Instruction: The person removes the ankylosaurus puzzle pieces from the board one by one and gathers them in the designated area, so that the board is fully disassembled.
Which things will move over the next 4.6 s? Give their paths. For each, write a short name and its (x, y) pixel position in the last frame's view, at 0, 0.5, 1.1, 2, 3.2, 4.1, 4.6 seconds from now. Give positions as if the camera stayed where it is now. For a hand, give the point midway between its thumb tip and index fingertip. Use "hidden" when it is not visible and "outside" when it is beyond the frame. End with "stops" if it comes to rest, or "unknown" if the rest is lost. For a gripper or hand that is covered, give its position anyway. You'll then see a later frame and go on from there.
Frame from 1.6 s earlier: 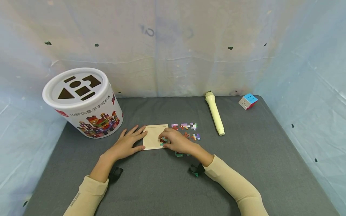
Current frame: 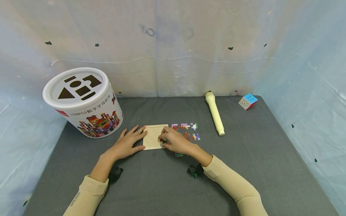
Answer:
red and green jigsaw puzzle piece: (163, 143) (163, 143) (163, 143) (164, 142) (200, 149) stops
right hand: (157, 145) (158, 144) (160, 143) (160, 143) (196, 148) (194, 151) (194, 151)

